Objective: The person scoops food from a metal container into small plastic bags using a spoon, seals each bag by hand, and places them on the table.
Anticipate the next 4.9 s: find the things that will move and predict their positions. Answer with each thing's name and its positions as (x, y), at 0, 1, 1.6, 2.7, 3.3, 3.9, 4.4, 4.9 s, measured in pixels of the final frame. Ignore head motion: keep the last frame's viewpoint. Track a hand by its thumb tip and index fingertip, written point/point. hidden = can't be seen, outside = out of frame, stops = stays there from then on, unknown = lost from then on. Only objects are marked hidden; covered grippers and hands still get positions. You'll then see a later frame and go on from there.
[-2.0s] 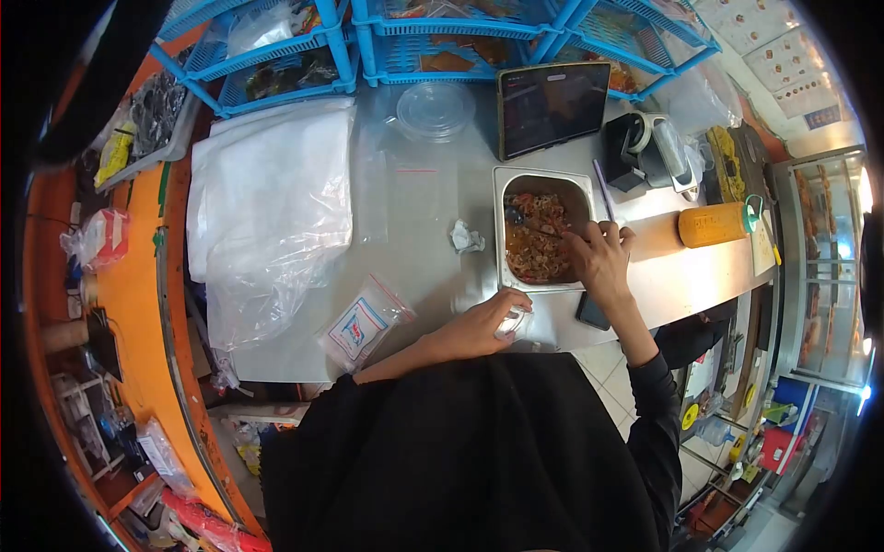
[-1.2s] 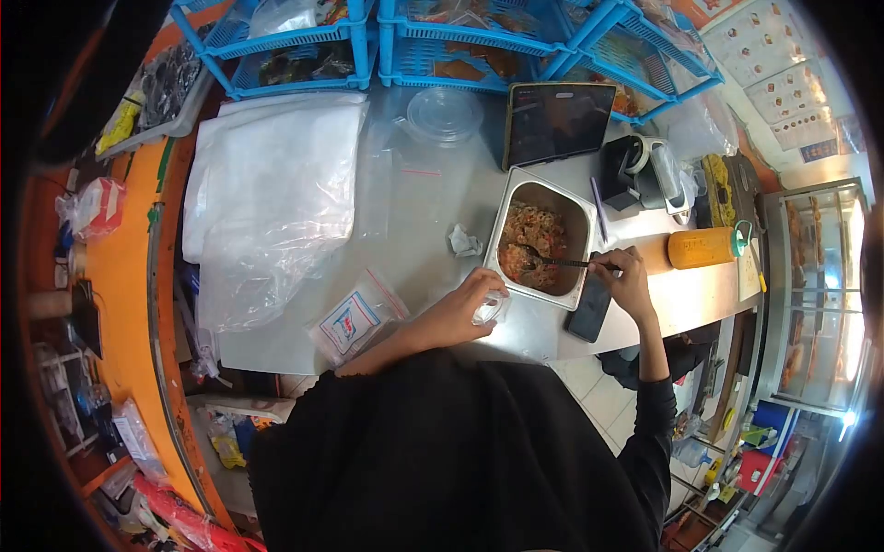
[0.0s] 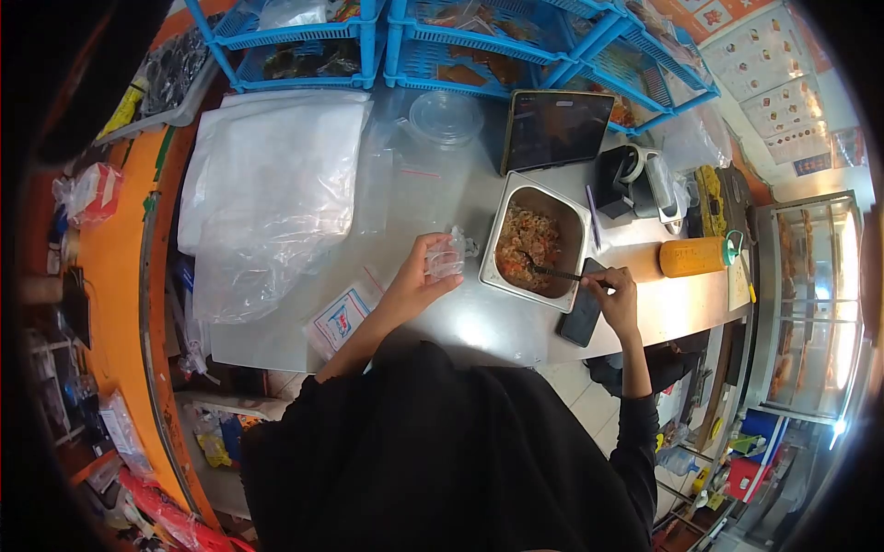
black long-handled spoon: (558, 273) (544, 288) (552, 287) (583, 276) (601, 278) (595, 276) (595, 274) (602, 248)
small clear zip bag: (445, 257) (450, 250) (456, 252) (504, 253) (543, 261) (543, 270) (538, 259) (526, 247)
left hand: (459, 280)/(449, 237) (460, 267)/(454, 233) (463, 269)/(457, 235) (506, 271)/(507, 228) (537, 278)/(548, 218) (540, 284)/(558, 252) (538, 284)/(539, 236) (518, 272)/(525, 220)
right hand: (585, 281)/(589, 277) (570, 301)/(571, 298) (579, 300)/(579, 301) (604, 300)/(601, 305) (634, 294)/(635, 296) (646, 298)/(649, 288) (654, 303)/(648, 302) (639, 271)/(644, 267)

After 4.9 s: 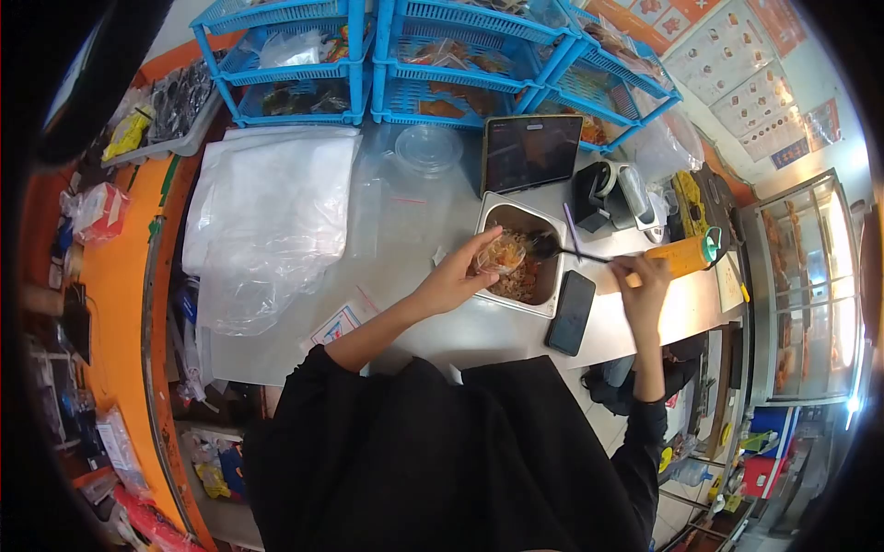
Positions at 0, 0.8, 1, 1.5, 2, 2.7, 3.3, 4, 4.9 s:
black long-handled spoon: (577, 254) (559, 296) stops
small clear zip bag: (501, 254) (495, 303) (502, 298) (490, 320) (483, 327) (471, 323) (462, 294) (468, 314) (436, 281)
left hand: (496, 276)/(499, 230) (481, 296)/(510, 267) (484, 309)/(501, 275) (476, 317)/(464, 265) (477, 338)/(485, 308) (466, 312)/(475, 310) (445, 280)/(450, 278) (458, 305)/(454, 301) (408, 285)/(404, 280)
right hand: (613, 269)/(616, 263) (518, 306)/(512, 309) (526, 296)/(517, 296) (494, 320)/(500, 317) (509, 322)/(515, 321) (483, 314)/(487, 304) (495, 312)/(505, 270) (481, 321)/(503, 261) (465, 265)/(448, 236)

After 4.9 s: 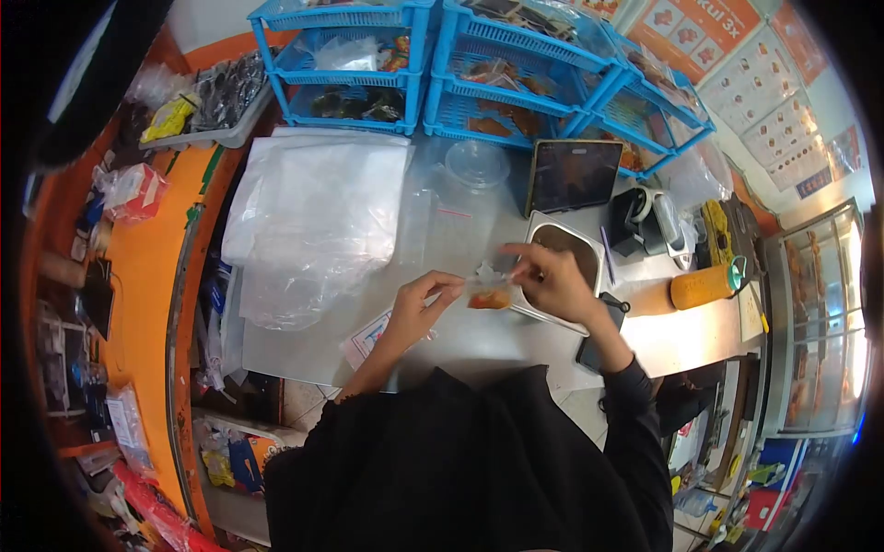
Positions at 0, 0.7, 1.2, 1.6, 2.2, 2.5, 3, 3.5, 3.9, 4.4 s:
small clear zip bag: (449, 232) (452, 229) (530, 306) (537, 320) (512, 335) (522, 332) (514, 342) (492, 336) (499, 359) (521, 324)
left hand: (459, 294)/(455, 289) (455, 263)/(455, 232) (523, 307)/(524, 299) (521, 342)/(521, 328) (509, 335)/(508, 324) (513, 344)/(515, 333) (509, 339)/(513, 329) (490, 322)/(487, 329) (492, 344)/(483, 358) (503, 322)/(518, 274)
right hand: (517, 279)/(504, 249) (532, 261)/(522, 246) (546, 334)/(556, 316) (541, 329)/(545, 320) (508, 339)/(519, 332) (522, 343)/(523, 345) (515, 343)/(523, 351) (508, 332)/(511, 335) (506, 364)/(499, 357) (520, 347)/(525, 305)

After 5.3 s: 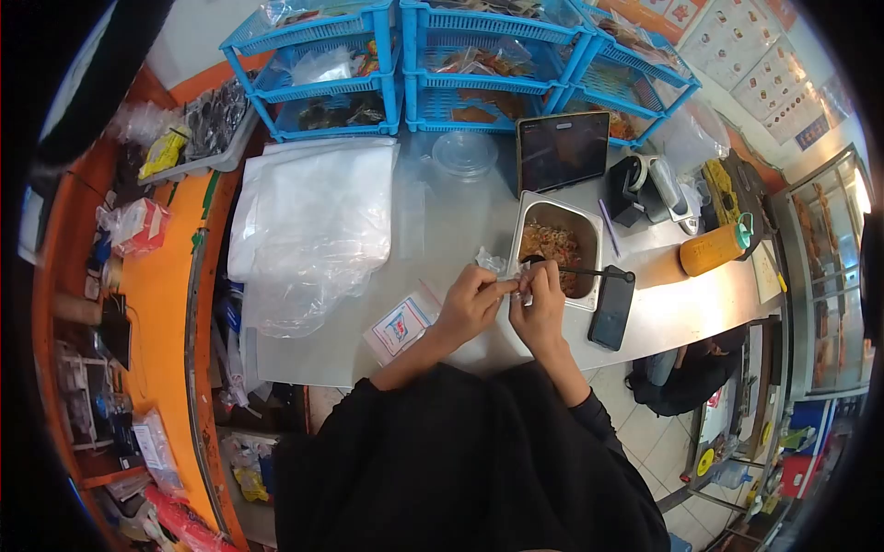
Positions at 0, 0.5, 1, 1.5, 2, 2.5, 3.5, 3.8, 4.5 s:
black long-handled spoon: (576, 270) (576, 270) (576, 270) (576, 270) (576, 270) (574, 247) (582, 281) (570, 290) (590, 276)
small clear zip bag: (518, 284) (511, 285) (518, 291) (522, 301) (507, 270) (527, 257) (495, 250) (491, 254) (523, 244)
left hand: (497, 293)/(513, 283) (490, 293)/(508, 284) (507, 306)/(528, 273) (511, 299)/(539, 274) (521, 281)/(521, 258) (545, 267)/(525, 231) (511, 258)/(486, 228) (509, 265)/(489, 238) (532, 258)/(520, 227)
right hand: (521, 289)/(527, 284) (522, 290)/(525, 291) (525, 299)/(540, 285) (499, 322)/(522, 290) (580, 290)/(590, 264) (598, 255)/(592, 240) (613, 281)/(615, 278) (599, 294)/(601, 288) (620, 292)/(618, 295)

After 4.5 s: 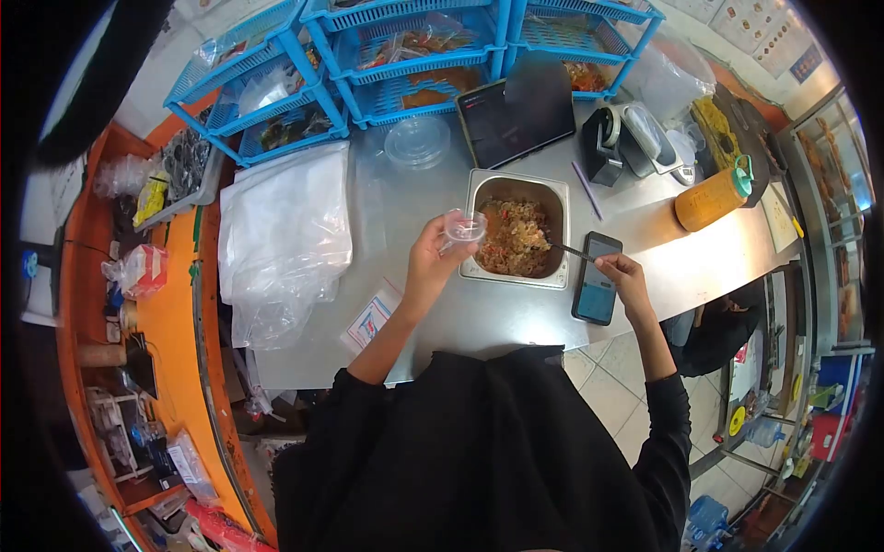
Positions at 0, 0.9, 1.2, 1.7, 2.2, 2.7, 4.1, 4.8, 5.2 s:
black long-handled spoon: (564, 248) (571, 232) (568, 229) (573, 221) (558, 220) (554, 221) (532, 219) (565, 192) (535, 224)
small clear zip bag: (463, 230) (502, 239) (509, 245) (522, 240) (527, 239) (530, 238) (507, 232) (504, 228) (513, 227)
left hand: (473, 245)/(460, 213) (496, 253)/(508, 195) (511, 257)/(521, 191) (529, 257)/(529, 206) (543, 255)/(533, 229) (510, 245)/(527, 218) (484, 200)/(528, 207) (506, 240)/(477, 175) (508, 237)/(463, 174)
right hand: (597, 263)/(596, 266) (606, 227)/(608, 225) (597, 223)/(601, 220) (602, 214)/(607, 212) (595, 212)/(600, 207) (599, 205)/(604, 199) (611, 221)/(597, 214) (639, 204)/(643, 194) (542, 242)/(539, 234)

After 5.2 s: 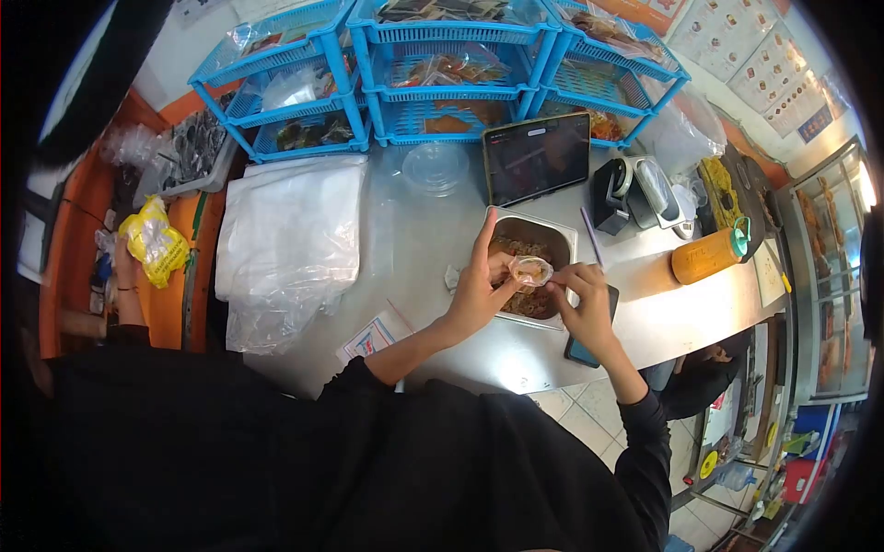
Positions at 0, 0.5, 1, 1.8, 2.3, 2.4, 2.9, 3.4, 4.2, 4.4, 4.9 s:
small clear zip bag: (529, 272) (528, 293) (528, 296) (526, 308) (527, 305) (528, 308) (527, 310) (522, 313) (521, 295) (517, 305) (503, 300)
left hand: (523, 280)/(489, 214) (520, 298)/(499, 227) (517, 287)/(508, 233) (518, 302)/(508, 245) (515, 303)/(508, 238) (514, 299)/(518, 245) (541, 326)/(554, 281) (536, 323)/(532, 305) (523, 315)/(517, 299) (520, 323)/(518, 308) (493, 288)/(493, 288)
right hand: (552, 288)/(550, 279) (548, 299)/(547, 294) (544, 303)/(539, 294) (535, 309)/(530, 304) (539, 306)/(537, 304) (538, 307)/(538, 305) (553, 303)/(559, 303) (537, 309)/(544, 303) (533, 290)/(546, 266) (530, 290)/(544, 268) (521, 308)/(530, 272)

